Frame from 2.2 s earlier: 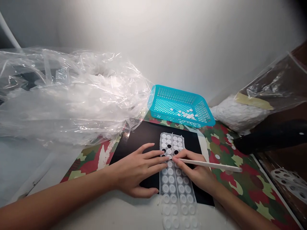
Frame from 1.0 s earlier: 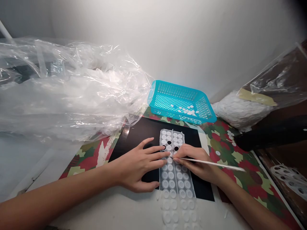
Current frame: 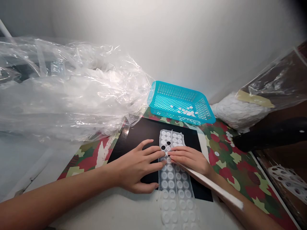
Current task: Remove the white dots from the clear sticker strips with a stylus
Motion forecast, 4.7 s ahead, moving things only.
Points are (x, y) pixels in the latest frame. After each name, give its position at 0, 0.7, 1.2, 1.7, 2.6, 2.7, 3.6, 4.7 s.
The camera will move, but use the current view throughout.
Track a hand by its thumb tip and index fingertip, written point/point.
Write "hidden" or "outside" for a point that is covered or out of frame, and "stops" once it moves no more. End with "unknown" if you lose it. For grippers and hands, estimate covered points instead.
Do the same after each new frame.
white stylus: (207, 181) (213, 154) (207, 168) (206, 170) (205, 177) (206, 177) (213, 163) (242, 141)
left hand: (159, 185)/(168, 166) (159, 185)/(164, 171) (158, 181)/(169, 163) (159, 183)/(167, 166) (159, 184)/(165, 168) (159, 184)/(165, 168) (158, 182)/(162, 170) (158, 185)/(168, 166)
right hand: (175, 162)/(169, 161) (180, 150)/(176, 150) (175, 160)/(173, 161) (172, 157)/(170, 159) (173, 159)/(170, 163) (173, 159)/(171, 164) (179, 154)/(174, 151) (207, 126)/(206, 125)

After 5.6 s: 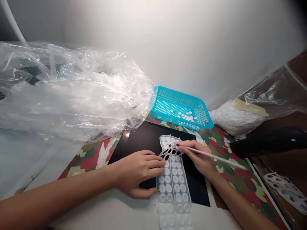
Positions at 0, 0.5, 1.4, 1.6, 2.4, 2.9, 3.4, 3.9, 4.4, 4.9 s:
white stylus: (211, 156) (236, 123) (192, 154) (192, 157) (198, 146) (218, 141) (190, 156) (194, 162) (198, 168) (201, 169)
clear strip of white dots: (172, 181) (171, 180) (170, 176) (170, 176) stops
small white dot: hidden hidden hidden hidden (167, 138) (180, 128) (158, 157) (158, 161) stops
left hand: (156, 190)/(168, 175) (157, 189)/(166, 175) (157, 180)/(163, 161) (157, 180)/(163, 161) (156, 182)/(163, 162) (158, 174)/(164, 161) (158, 157)/(154, 158) (158, 161)/(152, 159) stops
right hand: (181, 147)/(178, 145) (205, 113)/(202, 112) (167, 153)/(163, 151) (167, 153)/(163, 152) (173, 139)/(171, 139) (191, 130)/(190, 130) (168, 156)/(165, 156) (169, 164)/(167, 163) (169, 169)/(168, 167) (170, 167)/(168, 165)

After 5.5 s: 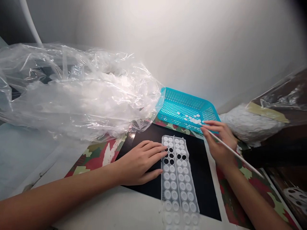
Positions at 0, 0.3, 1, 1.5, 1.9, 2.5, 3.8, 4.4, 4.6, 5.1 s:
white stylus: (232, 151) (201, 161) (196, 165) (231, 149) (232, 150) (195, 151) (201, 153) (201, 151) (201, 151) (208, 151)
left hand: (163, 172)/(170, 155) (163, 174)/(169, 155) (163, 174)/(169, 155) (162, 173)/(168, 156) (163, 173)/(169, 151) (163, 173)/(169, 148) (164, 178)/(172, 156) stops
right hand: (201, 130)/(201, 127) (173, 152)/(171, 150) (172, 152)/(167, 151) (202, 130)/(201, 125) (203, 130)/(203, 126) (171, 144)/(167, 143) (175, 146)/(173, 145) (176, 145)/(173, 144) (176, 146)/(173, 145) (183, 138)/(179, 135)

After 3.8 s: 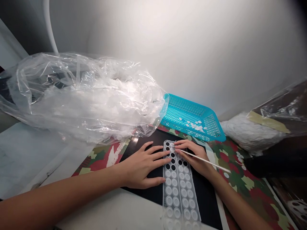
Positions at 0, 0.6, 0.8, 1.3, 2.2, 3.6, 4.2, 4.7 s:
white stylus: (203, 160) (203, 158) (203, 158) (210, 158) (209, 158) (244, 152) (212, 154) (210, 158)
left hand: (167, 183)/(175, 162) (167, 183)/(176, 162) (166, 182)/(175, 162) (167, 183)/(175, 161) (167, 191)/(178, 165) (166, 191)/(176, 165) (166, 197)/(179, 173) (166, 197)/(179, 173)
right hand: (177, 151)/(175, 150) (178, 150)/(176, 150) (178, 151)/(175, 150) (186, 144)/(181, 140) (182, 152)/(180, 152) (211, 134)/(209, 131) (184, 149)/(181, 148) (186, 147)/(182, 143)

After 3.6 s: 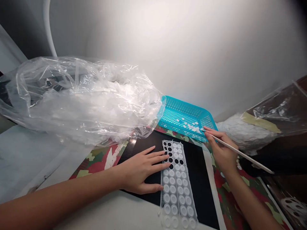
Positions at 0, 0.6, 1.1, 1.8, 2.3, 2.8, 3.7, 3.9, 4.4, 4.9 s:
white stylus: (237, 151) (208, 155) (206, 158) (216, 161) (209, 165) (208, 162) (207, 155) (208, 155) (250, 152) (208, 164)
left hand: (164, 192)/(174, 165) (163, 198)/(176, 174) stops
right hand: (207, 135)/(205, 132) (181, 150)/(179, 149) (183, 148)/(179, 144) (192, 146)/(189, 143) (183, 157)/(180, 156) (182, 154)/(178, 152) (182, 149)/(178, 149) (182, 148)/(178, 146) (222, 132)/(219, 130) (183, 154)/(181, 152)

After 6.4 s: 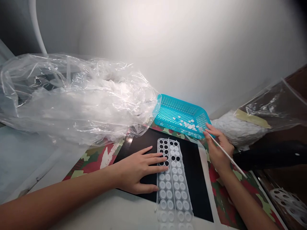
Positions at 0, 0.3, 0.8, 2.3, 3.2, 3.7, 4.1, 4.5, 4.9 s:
white stylus: (224, 152) (207, 159) (203, 160) (220, 165) (199, 177) (202, 182) (205, 200) (204, 203) (209, 188)
small white dot: hidden hidden (172, 148) (184, 141) (162, 172) (162, 173) (162, 182) (162, 183) (164, 178)
right hand: (206, 134)/(205, 131) (182, 152)/(180, 151) (179, 154)/(176, 153) (190, 147)/(189, 145) (173, 175)/(171, 173) (175, 179)/(173, 176) (175, 196)/(171, 186) (177, 199)/(173, 187) (180, 187)/(178, 182)

